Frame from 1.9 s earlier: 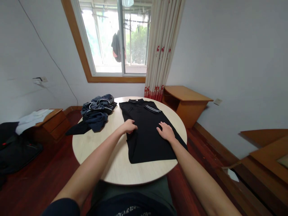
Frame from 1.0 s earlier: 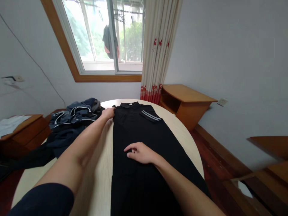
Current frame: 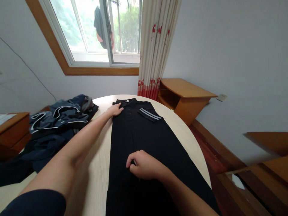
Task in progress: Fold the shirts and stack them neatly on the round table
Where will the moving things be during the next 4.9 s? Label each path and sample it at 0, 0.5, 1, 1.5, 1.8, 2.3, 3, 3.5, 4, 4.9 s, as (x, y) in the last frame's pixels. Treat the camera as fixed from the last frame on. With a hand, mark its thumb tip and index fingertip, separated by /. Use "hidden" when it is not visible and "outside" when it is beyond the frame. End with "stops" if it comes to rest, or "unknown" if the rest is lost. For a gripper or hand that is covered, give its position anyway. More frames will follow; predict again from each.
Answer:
black polo shirt with striped cuffs: (142, 142) (139, 136) (137, 139) (137, 141) (137, 141) (134, 148) (136, 144) (139, 136) (122, 163) (123, 145)
left hand: (123, 108)/(122, 103) (121, 105)/(119, 102) (118, 107)/(116, 104) (122, 151)/(124, 137) (121, 193)/(126, 169) outside (125, 181)/(126, 159) (124, 196)/(126, 161) (103, 180)/(100, 169) outside
right hand: (133, 169)/(127, 171) (129, 162)/(124, 160) (121, 157)/(124, 166) (119, 176)/(126, 179) (123, 184)/(130, 179) (126, 186)/(131, 179) (124, 155)/(122, 147) (162, 142)/(165, 135) (153, 192)/(155, 179) (144, 115)/(143, 112)

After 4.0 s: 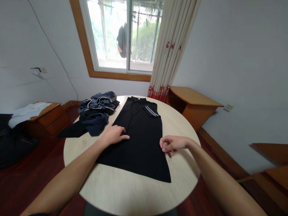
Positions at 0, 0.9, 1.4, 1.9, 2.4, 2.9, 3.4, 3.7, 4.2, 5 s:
black polo shirt with striped cuffs: (141, 136) (138, 130) (136, 127) (133, 125) (134, 126) (141, 129) (141, 129) (141, 129) (141, 129) (142, 131)
left hand: (131, 140)/(127, 136) (158, 170)/(161, 167) (146, 152)/(144, 154) (123, 152)/(127, 151) (127, 144)/(126, 147) (125, 130)/(127, 124) (129, 131)/(131, 126) (131, 139)/(132, 127) (135, 166)/(140, 151) (123, 163)/(130, 163)
right hand: (162, 151)/(163, 147) (156, 111)/(155, 108) (153, 104)/(152, 104) (143, 102)/(143, 103) (142, 101)/(145, 100) (138, 110)/(143, 106) (141, 108)/(144, 105) (140, 113)/(144, 109) (147, 146)/(147, 136) (167, 164)/(159, 163)

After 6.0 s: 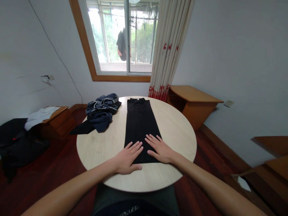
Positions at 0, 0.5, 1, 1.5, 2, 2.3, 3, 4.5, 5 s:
black polo shirt with striped cuffs: (142, 128) (142, 137) (143, 133) (142, 137) (136, 120) (136, 123) (141, 137) stops
left hand: (143, 168)/(145, 147) (128, 156)/(137, 153) (127, 139)/(135, 135) (124, 151)/(133, 151) (127, 114)/(125, 117) (124, 125)/(121, 119) (126, 121)/(123, 120) (127, 119)/(126, 115) (124, 118)/(125, 115)
right hand: (146, 151)/(144, 139) (158, 146)/(152, 142) (160, 136)/(151, 131) (159, 154)/(153, 154) (150, 116)/(152, 118) (146, 128)/(150, 126) (150, 121)/(151, 120) (153, 122)/(150, 117) (153, 119)/(150, 117)

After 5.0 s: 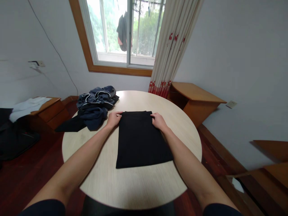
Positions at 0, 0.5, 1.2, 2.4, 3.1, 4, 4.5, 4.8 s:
black polo shirt with striped cuffs: (141, 137) (141, 137) (141, 130) (140, 121) (138, 117) (139, 121) stops
left hand: (121, 115)/(122, 112) (136, 127)/(135, 119) (124, 126)/(125, 122) (121, 133)/(130, 123) (125, 113)/(123, 113) (127, 119)/(124, 113) (126, 118)/(125, 111) (124, 117)/(127, 115)
right hand: (154, 118)/(150, 115) (144, 123)/(145, 116) (156, 123)/(155, 120) (157, 130)/(151, 120) (153, 114)/(155, 111) (152, 118)/(154, 121) (154, 119)/(156, 114) (156, 118)/(158, 112)

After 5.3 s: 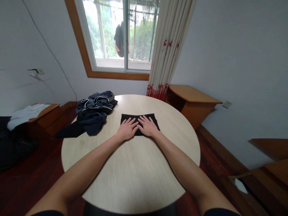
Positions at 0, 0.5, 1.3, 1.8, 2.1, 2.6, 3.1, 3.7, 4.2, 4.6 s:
black polo shirt with striped cuffs: (140, 124) (140, 124) (137, 124) (144, 138) (136, 131) (141, 133) (138, 128) (175, 114) stops
left hand: (138, 127)/(139, 122) (128, 124)/(126, 118) (119, 121)/(120, 116) (142, 141)/(143, 129) (127, 123)/(128, 120) (143, 139)/(143, 130) (129, 123)/(126, 116) (127, 125)/(126, 122) (128, 126)/(127, 122) (119, 119)/(123, 124)
right hand: (137, 125)/(137, 119) (149, 121)/(151, 117) (148, 127)/(151, 132) (146, 123)/(143, 121) (145, 127)/(145, 121) (141, 125)/(140, 119) (141, 130)/(139, 121) (170, 113)/(177, 112) (155, 115)/(156, 114) (137, 127)/(137, 123)

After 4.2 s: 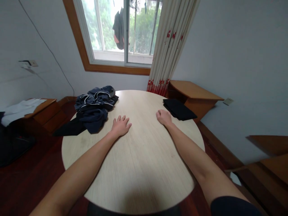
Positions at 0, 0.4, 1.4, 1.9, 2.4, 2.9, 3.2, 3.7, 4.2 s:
gray-blue shirt with white trim: (94, 99) (94, 99) (94, 102) (98, 102) (113, 113) (142, 113) (142, 114) (139, 117) (129, 141)
left hand: (131, 124)/(129, 120) (122, 116)/(126, 122) (100, 108)/(94, 104) (124, 115)/(121, 102) (136, 125)/(139, 121) (125, 122)/(125, 123) (127, 122)/(128, 121) (116, 107)/(115, 110) (121, 115)/(122, 116)
right hand: (158, 113)/(159, 111) (140, 125)/(140, 120) (142, 126)/(140, 121) (141, 125)/(141, 115) (144, 127)/(143, 123) (169, 111)/(173, 106) (158, 117)/(158, 111) (167, 112)/(171, 105) unknown

